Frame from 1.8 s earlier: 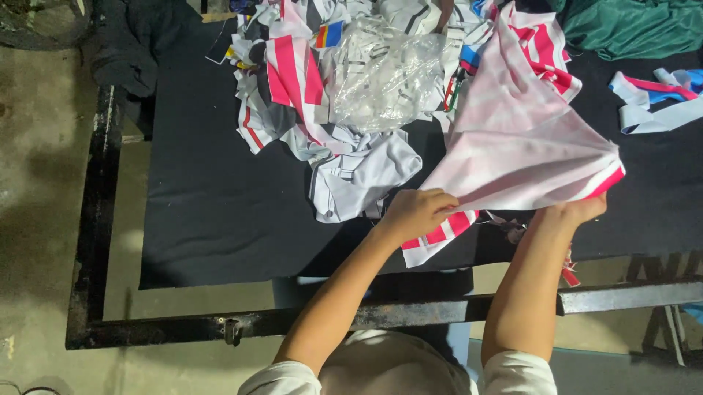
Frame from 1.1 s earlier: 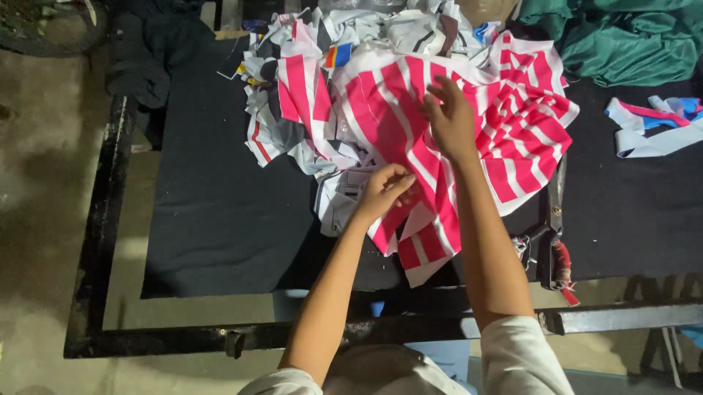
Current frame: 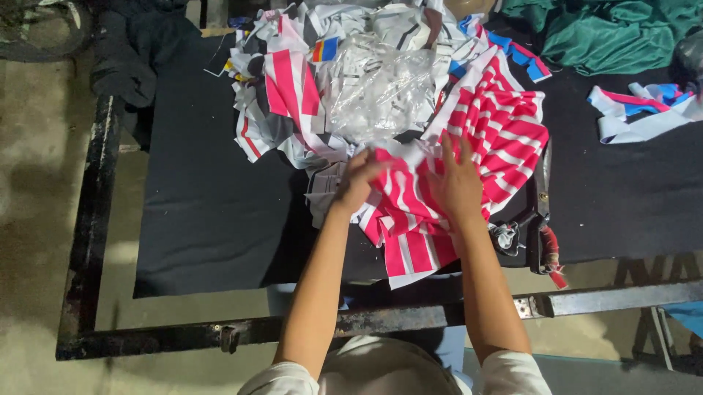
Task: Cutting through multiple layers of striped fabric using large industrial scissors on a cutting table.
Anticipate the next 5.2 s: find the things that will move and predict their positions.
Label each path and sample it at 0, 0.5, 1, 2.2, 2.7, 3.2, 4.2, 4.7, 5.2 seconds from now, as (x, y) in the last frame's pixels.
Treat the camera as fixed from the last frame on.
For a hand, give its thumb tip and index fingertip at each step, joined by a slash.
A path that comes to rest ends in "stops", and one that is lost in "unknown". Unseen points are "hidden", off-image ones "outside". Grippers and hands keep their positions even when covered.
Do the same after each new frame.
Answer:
pink and white striped fabric: (461, 170) (455, 180) (413, 194) (428, 138) (427, 143) (425, 141) (429, 119) stops
left hand: (393, 165)/(392, 166) (374, 187)/(363, 177) (319, 141)/(307, 139) (328, 130)/(301, 120) (330, 139)/(322, 133) (334, 138)/(331, 152) (331, 133)/(320, 134) (331, 135)/(319, 137) (328, 134)/(327, 139)
right hand: (430, 172)/(445, 140) (446, 173)/(429, 124) (491, 166)/(497, 162) (479, 154)/(496, 125) (528, 248)/(548, 235) (512, 246)/(542, 242) (443, 208)/(452, 205) (519, 236)/(541, 234) (505, 234)/(523, 259)

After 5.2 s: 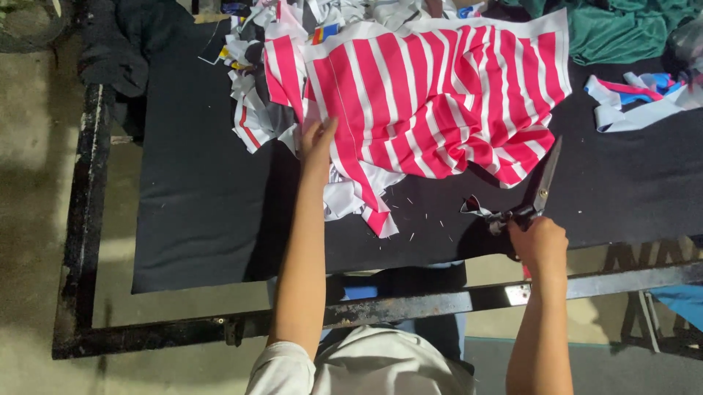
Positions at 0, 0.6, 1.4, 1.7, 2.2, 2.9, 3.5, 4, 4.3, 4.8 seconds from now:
large scissors with wrapped handles: (538, 206) (521, 213) (392, 198) (387, 192) (373, 176) stops
left hand: (336, 118)/(333, 124) (337, 112)/(339, 122) (338, 107)/(339, 109) (333, 113)/(332, 109) (330, 110)/(325, 100) (334, 110)/(329, 112) stops
right hand: (510, 221)/(527, 245) (548, 245)/(525, 239) (405, 251)/(407, 254) (397, 240)/(401, 240) (383, 222)/(379, 217) (388, 218)/(385, 215) (389, 212)/(384, 219) (392, 219)/(382, 221) (389, 218)/(383, 224) (386, 219)/(384, 224)

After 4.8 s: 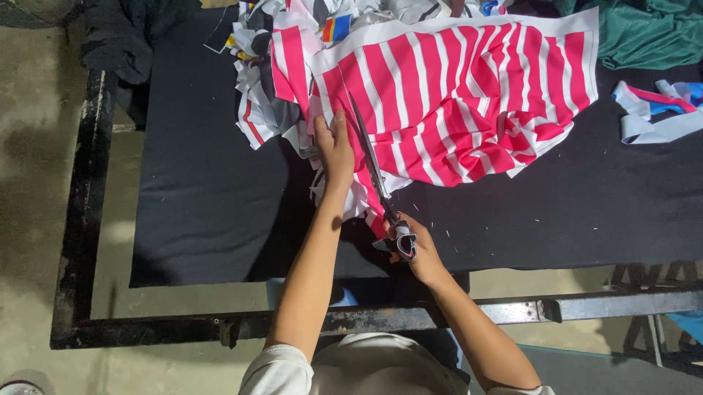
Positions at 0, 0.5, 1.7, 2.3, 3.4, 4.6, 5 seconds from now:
large scissors with wrapped handles: (381, 193) (381, 193) (379, 194) (379, 193) (379, 193) (473, 184) (464, 182)
left hand: (341, 113)/(340, 118) (341, 111)/(340, 118) (340, 113)/(340, 118) (341, 113)/(340, 117) (341, 114)/(340, 119) (327, 85)/(328, 99) (357, 64)/(351, 56)
right hand: (390, 231)/(387, 235) (390, 234)/(388, 237) (389, 239)/(387, 240) (388, 237)/(386, 241) (390, 238)/(386, 242) (497, 221)/(471, 217) (495, 225)/(464, 216)

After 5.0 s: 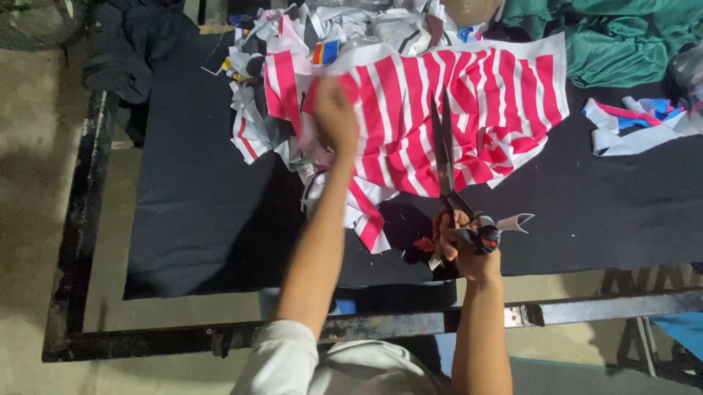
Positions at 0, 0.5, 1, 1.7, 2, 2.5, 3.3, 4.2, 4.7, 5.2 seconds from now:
pink and white striped fabric: (439, 118) (467, 128) (445, 134) stops
large scissors with wrapped handles: (448, 191) (506, 187) (454, 190) (408, 192) (399, 220) (404, 228) (386, 214) (379, 205) stops
left hand: (344, 83)/(338, 76) (457, 150)/(459, 146) (358, 139)/(352, 142) (333, 127)/(336, 119) (322, 132)/(325, 123) (314, 126)/(313, 120) (321, 121)/(328, 119) (329, 123)/(322, 117) stops
right hand: (478, 231)/(449, 224) (529, 223)/(491, 208) (465, 216)/(454, 214) (405, 239)/(411, 234) (404, 258)/(406, 258) (441, 266)/(426, 255) (400, 248)/(395, 253) (386, 241)/(379, 244) (387, 243)/(382, 248) (387, 241)/(387, 247)

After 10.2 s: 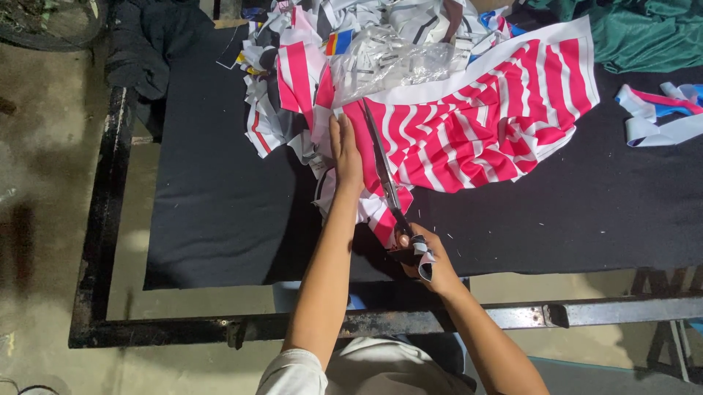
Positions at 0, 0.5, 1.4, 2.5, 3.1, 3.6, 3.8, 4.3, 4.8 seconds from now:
pink and white striped fabric: (468, 127) (462, 123) (461, 133) (479, 133) (482, 132) (463, 123) (462, 129) (461, 132) (455, 131)
large scissors with wrapped handles: (393, 200) (432, 243) (522, 174) (526, 182) (526, 182) (526, 182) (526, 182) (527, 178) (519, 191)
left hand: (345, 118)/(338, 113) (337, 120)/(328, 115) (350, 128)/(346, 125) (431, 179)/(436, 185) (436, 170)/(441, 156) (360, 138)/(350, 128) (371, 136)/(359, 135) (359, 134)/(337, 130) (358, 135)/(357, 140)
right hand: (398, 234)/(400, 249) (457, 306)/(445, 286) (497, 194)/(516, 182) (515, 154)/(509, 152) (533, 133)/(528, 146) (384, 107)/(403, 68) (439, 141)/(458, 120) (510, 214)/(530, 206) (506, 212)/(507, 217)

